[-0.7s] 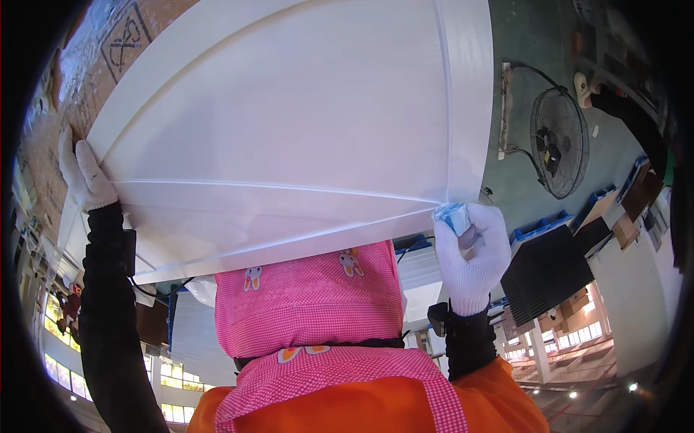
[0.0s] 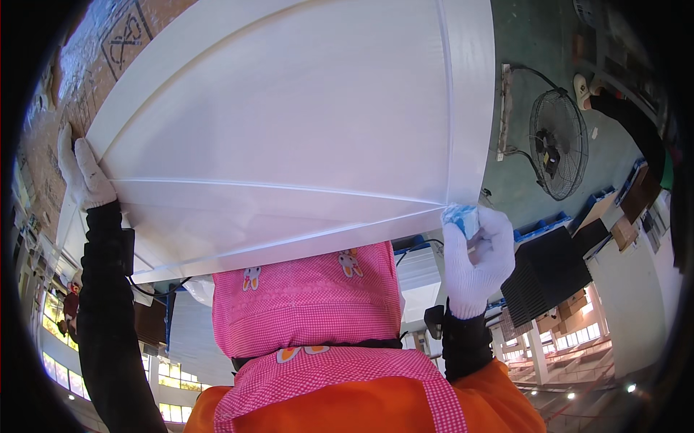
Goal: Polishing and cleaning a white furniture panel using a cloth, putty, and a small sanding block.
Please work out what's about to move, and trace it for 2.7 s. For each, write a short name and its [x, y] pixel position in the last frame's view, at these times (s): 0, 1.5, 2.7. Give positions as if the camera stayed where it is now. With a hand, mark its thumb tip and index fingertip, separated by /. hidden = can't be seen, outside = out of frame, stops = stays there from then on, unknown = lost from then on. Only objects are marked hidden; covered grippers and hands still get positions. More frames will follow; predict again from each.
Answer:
small blue and white sanding block: [462, 220] [457, 222] [464, 148]
right hand: [441, 226]/[464, 214] [442, 226]/[462, 218] [468, 161]/[469, 130]

